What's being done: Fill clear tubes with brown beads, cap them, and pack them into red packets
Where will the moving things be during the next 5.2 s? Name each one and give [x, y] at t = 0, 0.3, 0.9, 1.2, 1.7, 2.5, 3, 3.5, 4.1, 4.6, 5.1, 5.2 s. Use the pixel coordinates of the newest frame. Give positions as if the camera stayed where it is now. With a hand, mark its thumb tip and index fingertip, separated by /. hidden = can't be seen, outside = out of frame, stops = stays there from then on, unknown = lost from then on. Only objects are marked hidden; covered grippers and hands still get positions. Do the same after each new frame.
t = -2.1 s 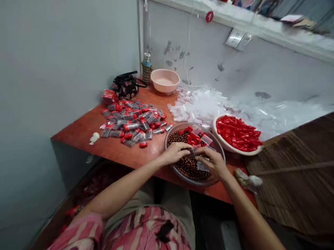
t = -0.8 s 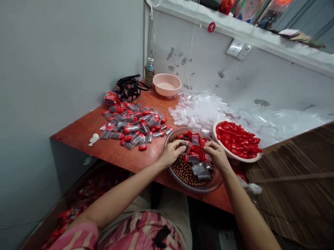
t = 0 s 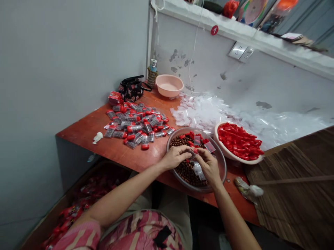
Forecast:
clear tube of brown beads: [191, 153] [193, 156] [191, 157] [190, 159] [189, 152] [192, 157] [192, 158] [170, 135] [186, 150] [183, 143] [160, 122] hidden
red tube cap: [196, 151] [198, 152] [196, 157] [194, 158] [194, 151] [196, 149] [197, 150] [176, 132] [189, 143] [186, 141] [164, 120] hidden
clear tube of brown beads: [210, 147] [210, 147] [210, 147] [210, 147] [210, 147] [210, 147] [210, 147] [210, 147] [210, 147] [204, 142] [200, 138] [199, 137]
left hand: [192, 155]/[196, 152] [191, 157]/[197, 154] [192, 158]/[197, 156] [192, 160]/[198, 157] [192, 154]/[196, 148] [194, 159]/[201, 155] [194, 159]/[201, 155] [176, 135]/[179, 130] [190, 151]/[195, 147] [184, 143]/[188, 137] [162, 125]/[163, 119] [170, 134]/[173, 128]
right hand: [196, 155]/[195, 150] [200, 157]/[198, 151] [199, 162]/[195, 157] [198, 163]/[192, 158] [205, 159]/[204, 155] [201, 158]/[192, 153] [197, 158]/[193, 155] [199, 143]/[201, 140] [191, 148]/[186, 147] [201, 139]/[194, 137] [195, 140]/[201, 136] [195, 139]/[199, 134]

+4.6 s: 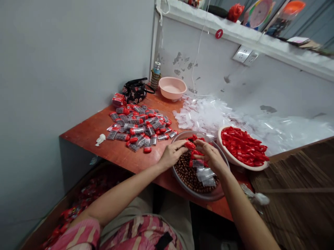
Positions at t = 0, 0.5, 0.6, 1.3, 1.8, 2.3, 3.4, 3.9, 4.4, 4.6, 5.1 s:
clear tube of brown beads: [186, 148] [163, 126] hidden hidden hidden hidden hidden hidden hidden hidden hidden
red tube cap: [190, 145] [168, 123] hidden hidden hidden hidden hidden hidden hidden hidden hidden
clear tube of brown beads: [208, 146] [203, 142] [202, 141] [198, 165] [189, 163] [197, 158] [197, 158] [201, 158] [201, 160] [200, 160] [193, 151]
left hand: [187, 148]/[192, 142] [165, 128]/[166, 122] [174, 138]/[177, 132] [194, 157]/[194, 155] [181, 147]/[185, 143] [195, 158]/[198, 153] [191, 159]/[202, 154] [202, 160]/[205, 156] [198, 167]/[206, 158] [200, 166]/[206, 159] [195, 153]/[197, 148]
right hand: [205, 144]/[198, 142] [198, 143]/[204, 140] [198, 143]/[202, 138] [198, 170]/[193, 160] [186, 167]/[185, 158] [197, 163]/[196, 158] [195, 161]/[196, 158] [206, 164]/[204, 160] [210, 160]/[206, 150] [216, 161]/[211, 154] [207, 162]/[203, 160]

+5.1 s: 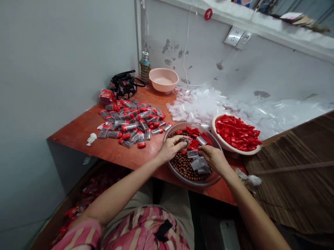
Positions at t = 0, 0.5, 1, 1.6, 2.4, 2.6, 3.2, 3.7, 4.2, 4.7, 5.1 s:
clear tube of brown beads: [184, 142] [182, 140] [185, 143] [187, 149] [189, 156] [189, 153] [186, 146] [164, 124] [160, 129] [155, 134] [155, 134]
red tube cap: hidden [188, 140] [192, 145] [192, 147] [195, 156] [194, 151] [188, 141] [166, 117] [161, 129] [156, 140] [156, 140]
clear tube of brown beads: [201, 140] [201, 140] [201, 140] [201, 140] [201, 140] [201, 140] [201, 140] [201, 140] [201, 138] [180, 148] [188, 146]
left hand: [187, 143]/[189, 138] [185, 141]/[187, 136] [186, 144]/[189, 141] [189, 152]/[194, 149] [191, 159]/[194, 159] [189, 153]/[193, 152] [186, 146]/[189, 144] [166, 122]/[166, 120] [171, 135]/[173, 129] [170, 140]/[176, 134] [184, 147]/[189, 141]
right hand: [201, 151]/[197, 150] [191, 146]/[186, 145] [190, 149]/[188, 142] [194, 152]/[193, 147] [196, 158]/[187, 141] [194, 155]/[188, 140] [183, 151]/[191, 135] [204, 144]/[204, 138] [201, 142]/[202, 135] [179, 152]/[176, 144] [192, 151]/[189, 143]

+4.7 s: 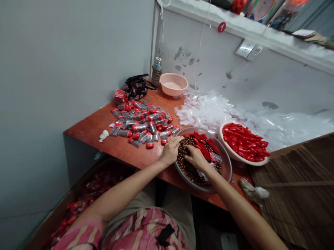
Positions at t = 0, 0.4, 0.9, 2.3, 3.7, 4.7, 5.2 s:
clear tube of brown beads: [187, 152] [199, 151] [204, 155] [195, 141] [201, 155] [212, 160] [217, 162]
red tube cap: hidden hidden hidden [199, 138] [203, 156] [202, 157] [205, 157]
left hand: [179, 143]/[185, 138] [194, 151]/[198, 145] [198, 155]/[203, 152] [194, 144]/[192, 141] [198, 158]/[204, 156] unknown
right hand: [186, 155]/[183, 147] [201, 156]/[198, 147] [204, 160]/[201, 150] [199, 140]/[199, 136] [204, 161]/[203, 155] [202, 161]/[201, 153] [206, 163]/[206, 149]

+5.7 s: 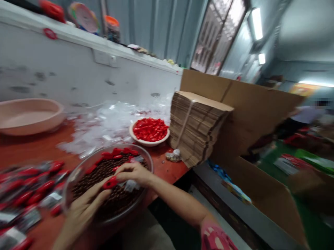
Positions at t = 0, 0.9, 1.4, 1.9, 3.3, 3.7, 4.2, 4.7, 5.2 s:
clear tube of brown beads: [104, 187] [103, 191] [102, 186] [97, 184] [100, 187] [99, 190] [104, 192] stops
red tube cap: [110, 183] [107, 186] [111, 188] [116, 181] [112, 173] [104, 182] [109, 185] [110, 188] [107, 187]
right hand: [116, 180]/[115, 177] [107, 183]/[100, 182] [115, 171]/[106, 176] [116, 176]/[113, 171] [116, 174]/[110, 167] [112, 183]/[101, 179] [120, 183]/[104, 180] [120, 185]/[104, 183] [118, 183]/[101, 182]

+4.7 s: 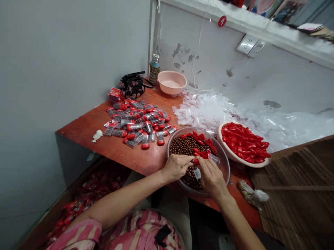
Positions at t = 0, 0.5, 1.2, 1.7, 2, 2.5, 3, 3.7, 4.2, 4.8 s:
clear tube of brown beads: [191, 162] [190, 161] [193, 159] [189, 160] [193, 158] [195, 159] [191, 162] [191, 154] stops
red tube cap: [196, 162] [194, 159] [198, 158] [194, 159] [198, 157] [202, 158] [196, 161] [195, 149] stops
left hand: [193, 164]/[199, 160] [193, 163]/[198, 160] [194, 161]/[200, 156] [192, 162]/[197, 157] [195, 160]/[200, 155] [195, 161]/[200, 157] [194, 162]/[200, 159] [192, 152]/[195, 150] [193, 152]/[196, 149] [193, 151]/[195, 147]
right hand: [202, 167]/[196, 155] [201, 164]/[194, 153] [202, 163]/[198, 154] [201, 165]/[194, 154] [202, 161]/[197, 152] [204, 163]/[201, 154] [199, 166]/[195, 157] [188, 164]/[199, 145] stops

